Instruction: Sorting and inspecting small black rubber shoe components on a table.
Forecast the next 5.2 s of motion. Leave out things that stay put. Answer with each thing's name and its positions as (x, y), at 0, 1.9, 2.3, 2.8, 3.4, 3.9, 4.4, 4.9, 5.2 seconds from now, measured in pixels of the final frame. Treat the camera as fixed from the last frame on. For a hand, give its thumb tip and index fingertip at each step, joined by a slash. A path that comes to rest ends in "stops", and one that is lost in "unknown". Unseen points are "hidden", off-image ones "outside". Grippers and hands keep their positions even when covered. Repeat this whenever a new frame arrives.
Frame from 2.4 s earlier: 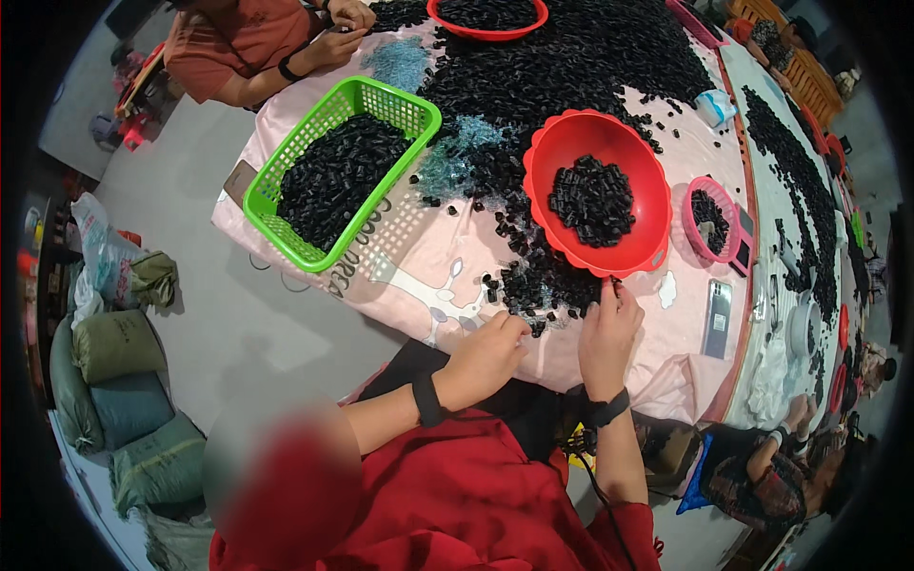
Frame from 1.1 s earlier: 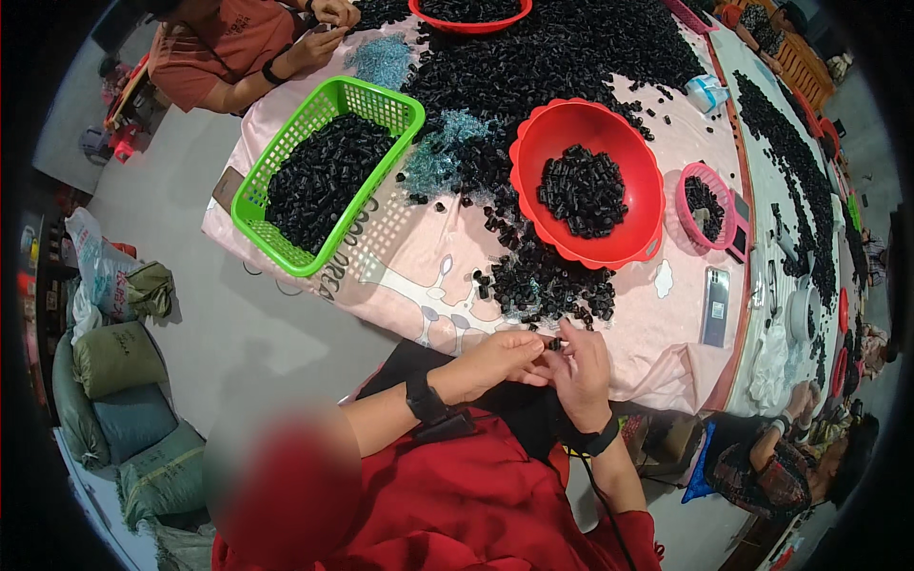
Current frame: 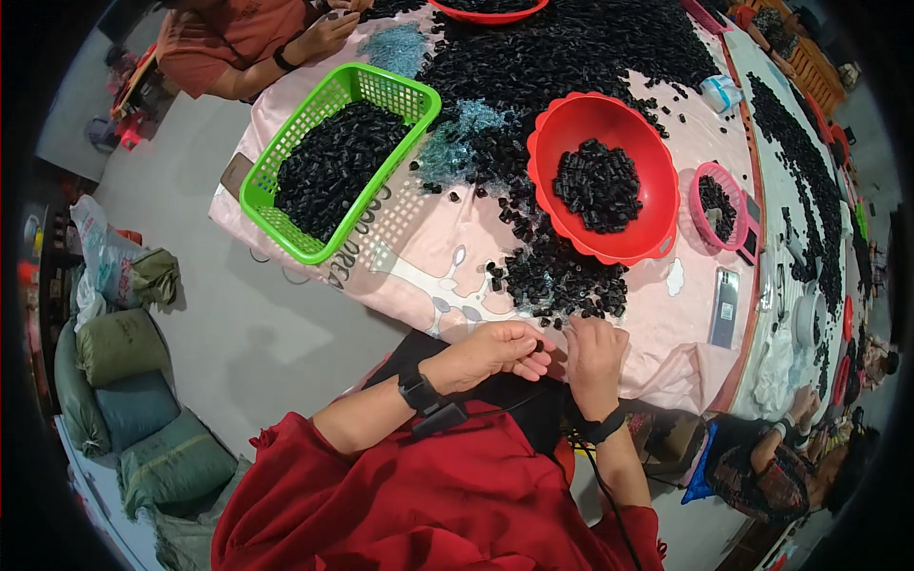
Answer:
red scalloped plastic bowl: (603, 178) (603, 178) (603, 178) (597, 179) (652, 161) stops
left hand: (535, 340)/(550, 345) (513, 292)/(511, 255) (520, 295)/(514, 253) (514, 287)/(510, 254) (515, 261)/(506, 233) (550, 153)/(536, 135) (531, 79)/(506, 61) (531, 64)/(504, 50) (537, 56)/(524, 55)
right hand: (572, 334)/(575, 323) (547, 314)/(535, 281) (645, 258)/(665, 240) (650, 234)/(652, 244) (682, 218)/(674, 215) (686, 247)/(672, 245) (555, 110)/(567, 103) (556, 69)/(584, 73) (563, 60)/(568, 72)

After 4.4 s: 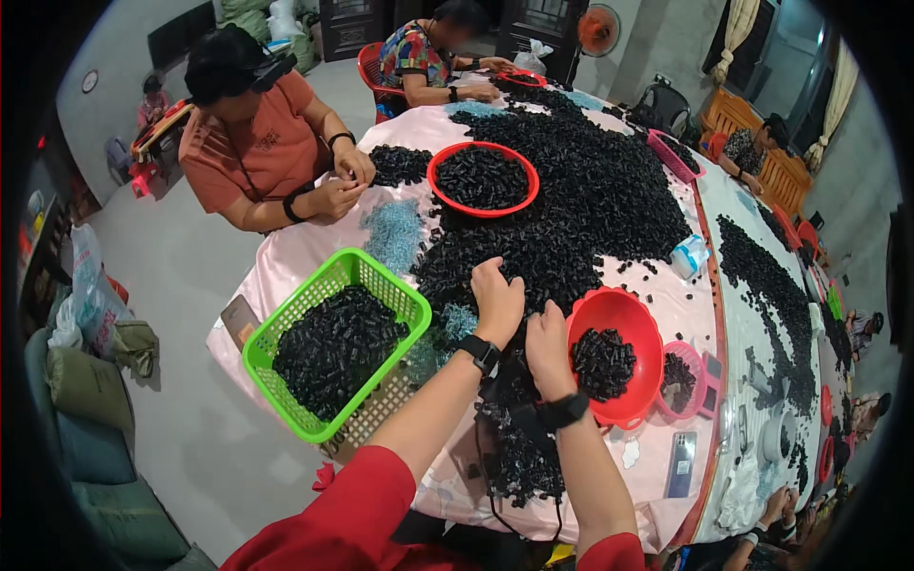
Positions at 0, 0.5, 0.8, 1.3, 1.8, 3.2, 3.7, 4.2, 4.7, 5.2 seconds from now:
double handful of black rubber components: (528, 264) (522, 272) (529, 274) (536, 286) (467, 404) (432, 452) stops
left hand: (513, 280)/(493, 259) (515, 261)/(492, 243) (521, 254)/(510, 248) (528, 255)/(529, 248) (464, 379)/(467, 361) (404, 412)/(410, 392) (419, 436)/(423, 419) (437, 419)/(440, 403) (440, 436)/(445, 421) (460, 461)/(473, 455)
right hand: (532, 315)/(544, 303) (537, 264)/(563, 264) (544, 256)/(548, 262) (555, 258)/(546, 259) (502, 370)/(487, 366) (487, 403)/(484, 387) (480, 421)/(468, 385) (471, 409)/(467, 389) (493, 423)/(482, 389) (495, 457)/(483, 425)

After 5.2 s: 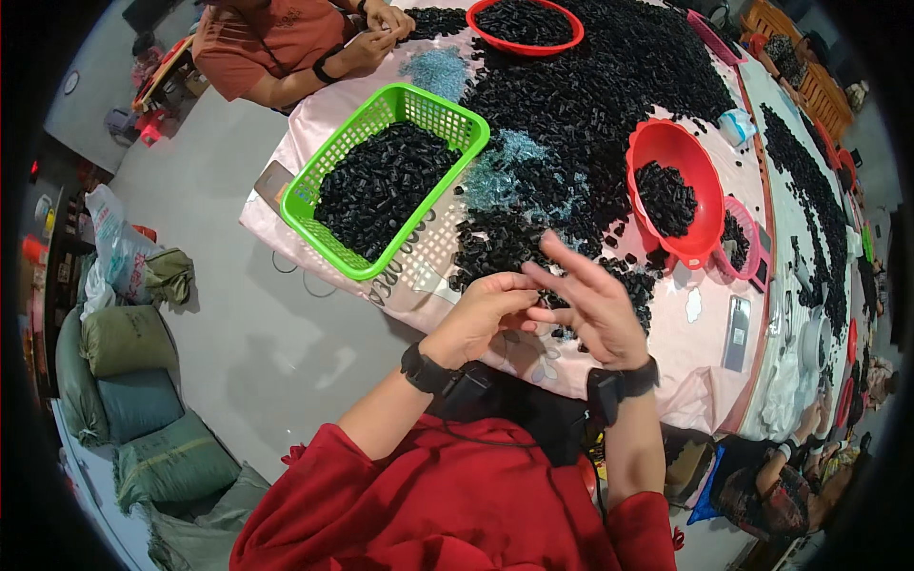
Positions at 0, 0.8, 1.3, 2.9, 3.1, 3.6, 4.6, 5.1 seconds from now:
left hand: (530, 291)/(542, 288) (552, 372)/(563, 368) (546, 390)/(553, 385) (541, 375)/(546, 374) (540, 373)/(544, 372) (540, 362)/(558, 359) (539, 363)/(554, 358) (540, 375)/(555, 372)
right hand: (571, 278)/(555, 244) (599, 355)/(596, 340) (579, 359)/(572, 339) (571, 342)/(571, 333) (568, 341)/(569, 331) (573, 349)/(580, 340) (557, 370)/(555, 359) (558, 356)/(553, 335)

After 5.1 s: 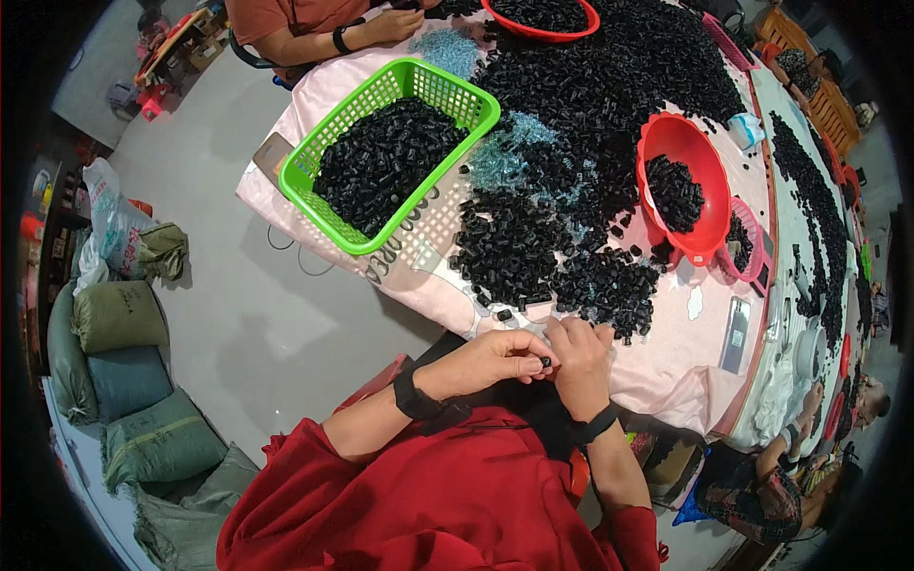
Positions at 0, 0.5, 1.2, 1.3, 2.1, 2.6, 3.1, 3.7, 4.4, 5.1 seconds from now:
small black rubber component: (546, 361) (555, 354) (556, 358) (555, 359) (558, 369) (558, 366) (560, 367) (559, 372) (553, 380) hidden
small black cap piece: hidden (574, 350) (563, 355) (562, 355) (562, 367) (562, 364) (563, 363) (562, 368) hidden hidden
left hand: (539, 364)/(553, 362) (549, 358)/(562, 353) (547, 362)/(556, 356) (547, 364)/(557, 358) (551, 367)/(552, 374) (553, 360)/(561, 370) (553, 360)/(562, 370) (557, 363)/(558, 373) (553, 371)/(551, 388) (545, 309)/(542, 300)
right hand: (556, 346)/(553, 324) (579, 357)/(577, 343) (566, 362)/(566, 348) (566, 362)/(567, 348) (564, 376)/(567, 360) (552, 383)/(565, 352) (552, 381)/(568, 354) (551, 384)/(567, 361) (548, 390)/(557, 379) (608, 349)/(610, 339)

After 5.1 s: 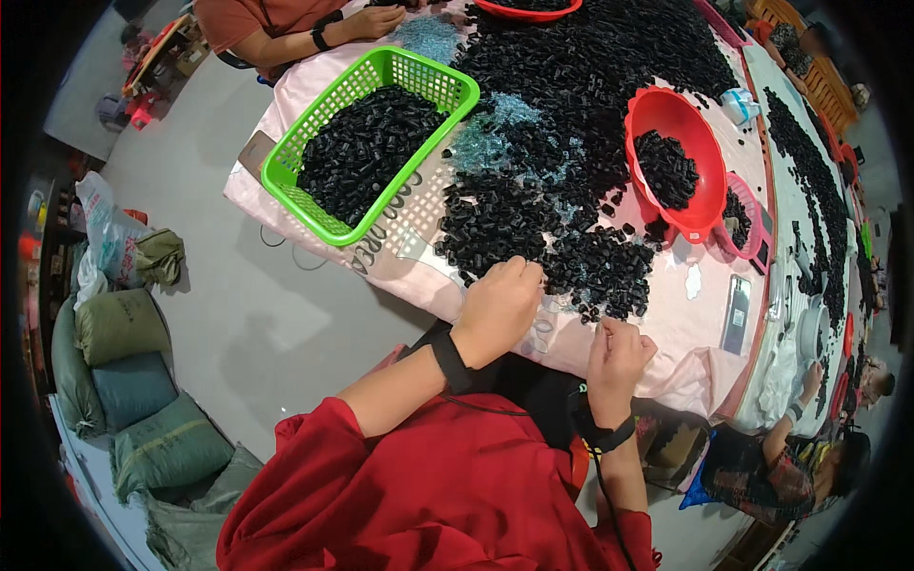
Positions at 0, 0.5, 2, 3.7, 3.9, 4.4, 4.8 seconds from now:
left hand: (536, 292)/(533, 283) (534, 292)/(532, 285) (538, 339)/(552, 337) (546, 344)/(555, 336) (547, 346)/(552, 336) (544, 347)/(552, 336) (540, 347)/(547, 339)
right hand: (604, 331)/(606, 322) (571, 338)/(567, 316) (598, 312)/(599, 300) (568, 352)/(565, 341) (565, 352)/(563, 334) (575, 322)/(578, 306) (571, 306)/(569, 299)

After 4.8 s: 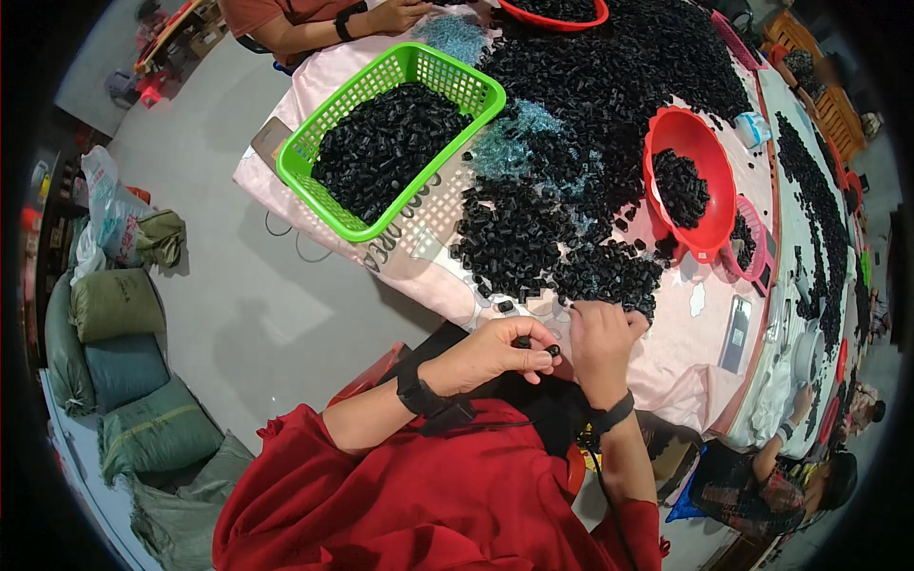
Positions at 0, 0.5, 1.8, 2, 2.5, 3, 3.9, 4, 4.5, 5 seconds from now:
small black rubber component: (553, 350) (564, 352) (565, 364) (566, 365) (568, 364) (565, 366) (565, 365) (564, 366) (571, 365) (579, 362)
left hand: (549, 355)/(556, 347) (559, 359)/(567, 350) (558, 370)/(563, 361) (558, 369)/(562, 361) (563, 358)/(566, 361) (564, 358)/(565, 361) (566, 357)/(559, 371) (566, 357)/(557, 372) (571, 354)/(563, 371) (584, 353)/(572, 368)
right hand: (580, 316)/(579, 309) (585, 352)/(585, 337) (577, 364)/(578, 353) (575, 368)/(580, 352) (563, 379)/(580, 349) (561, 378)/(578, 349) (559, 376)/(575, 353) (559, 376)/(575, 353) (562, 376)/(580, 352) (573, 373)/(591, 351)

